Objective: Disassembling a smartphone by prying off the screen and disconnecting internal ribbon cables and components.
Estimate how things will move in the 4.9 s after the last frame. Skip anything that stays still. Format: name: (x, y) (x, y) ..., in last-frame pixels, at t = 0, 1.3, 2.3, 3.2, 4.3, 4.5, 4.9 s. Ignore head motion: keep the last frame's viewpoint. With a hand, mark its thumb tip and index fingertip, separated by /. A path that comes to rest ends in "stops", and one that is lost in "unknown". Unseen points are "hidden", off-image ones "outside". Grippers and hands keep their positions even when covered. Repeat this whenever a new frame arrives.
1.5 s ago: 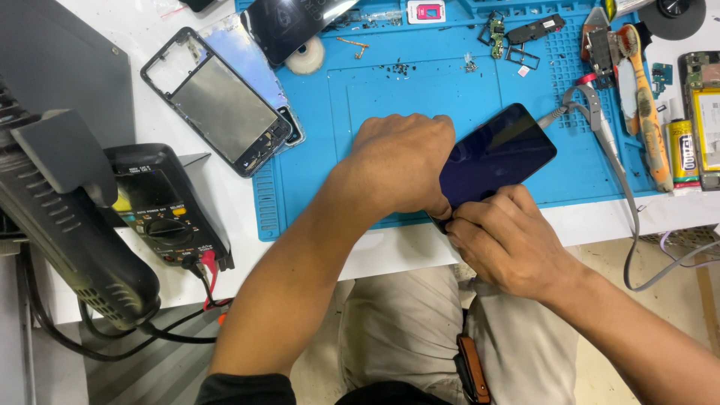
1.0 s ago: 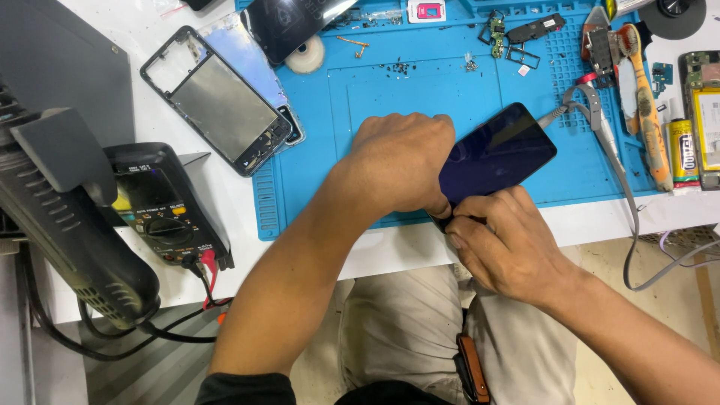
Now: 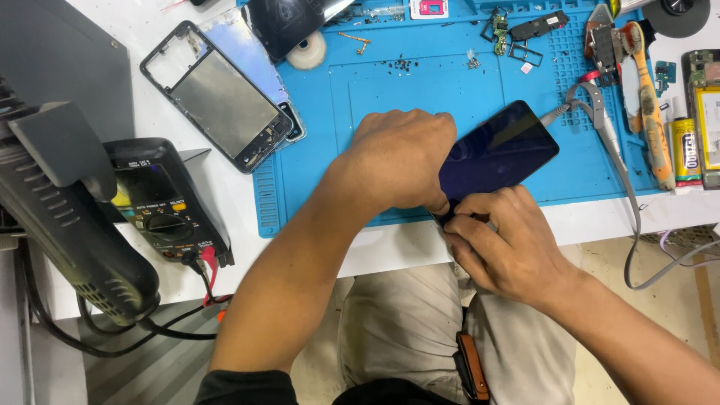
left hand: (434, 205)/(435, 158) (435, 205)/(436, 159) (445, 213)/(453, 160) stops
right hand: (449, 230)/(449, 225) (458, 231)/(461, 230) (544, 264)/(554, 257) (562, 273)/(563, 265) (546, 291)/(544, 283) (549, 293)/(546, 284) (553, 298)/(549, 286)

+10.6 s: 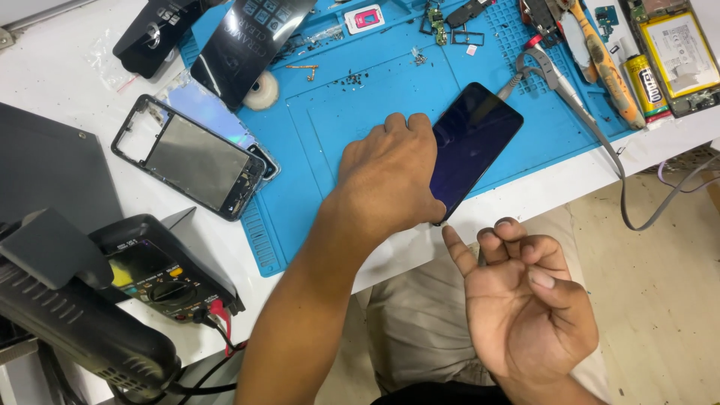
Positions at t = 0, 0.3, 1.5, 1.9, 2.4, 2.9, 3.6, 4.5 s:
left hand: (434, 211)/(419, 155) (436, 211)/(419, 155) (438, 212)/(419, 151) (436, 213)/(421, 157) (440, 215)/(420, 154) (443, 223)/(418, 148) (444, 226)/(419, 148) (448, 236)/(419, 150)
right hand: (539, 280)/(530, 268) (539, 279)/(531, 267) (525, 284)/(518, 271) (523, 279)/(518, 270) (521, 278)/(517, 269) (523, 276)/(519, 267) (525, 276)/(517, 266) (522, 271)/(514, 263)

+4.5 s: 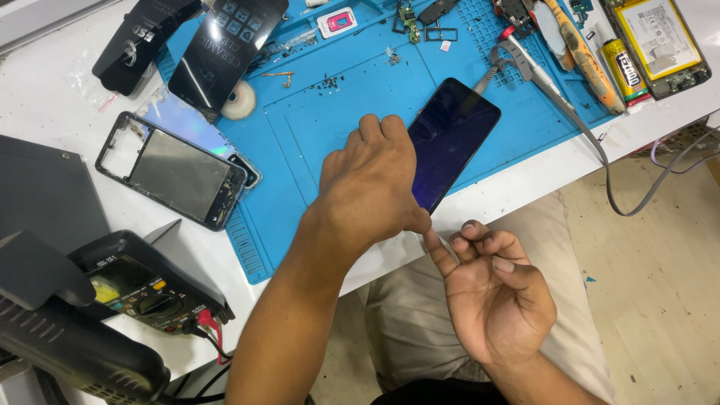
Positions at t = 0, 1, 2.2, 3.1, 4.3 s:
left hand: (431, 233)/(397, 150) (423, 219)/(398, 155) (393, 223)/(392, 160) stops
right hand: (499, 265)/(491, 258) (501, 265)/(493, 258) (454, 211)/(463, 208) (432, 201)/(466, 212) (425, 210)/(452, 222)

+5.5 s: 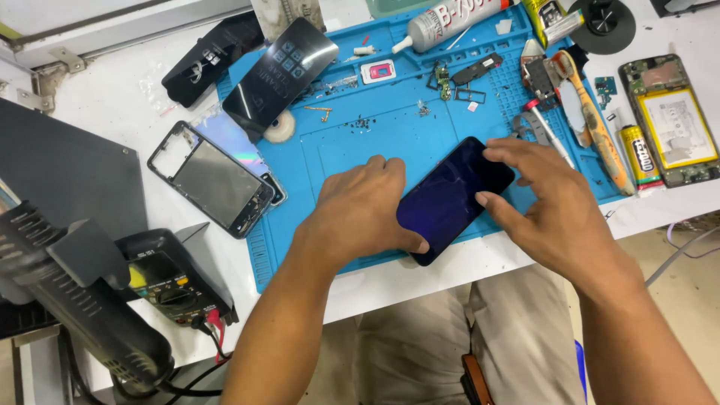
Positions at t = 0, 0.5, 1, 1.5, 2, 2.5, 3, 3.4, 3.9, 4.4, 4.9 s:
left hand: (425, 253)/(391, 201) (431, 250)/(397, 199) (431, 249)/(397, 199) (431, 250)/(398, 200) (430, 248)/(399, 199) (430, 249)/(399, 200) (432, 250)/(399, 201) (431, 249)/(398, 201) (431, 252)/(398, 202) (431, 246)/(386, 219) (430, 246)/(386, 221)
right hand: (484, 198)/(484, 154) (465, 142)/(482, 151) (452, 148)/(467, 156) (464, 139)/(479, 149) (448, 154)/(464, 158) (434, 165)/(451, 167) (451, 152)/(465, 157) (466, 141)/(478, 145) (441, 162)/(455, 166) (422, 178)/(439, 183) (415, 185)/(430, 193)

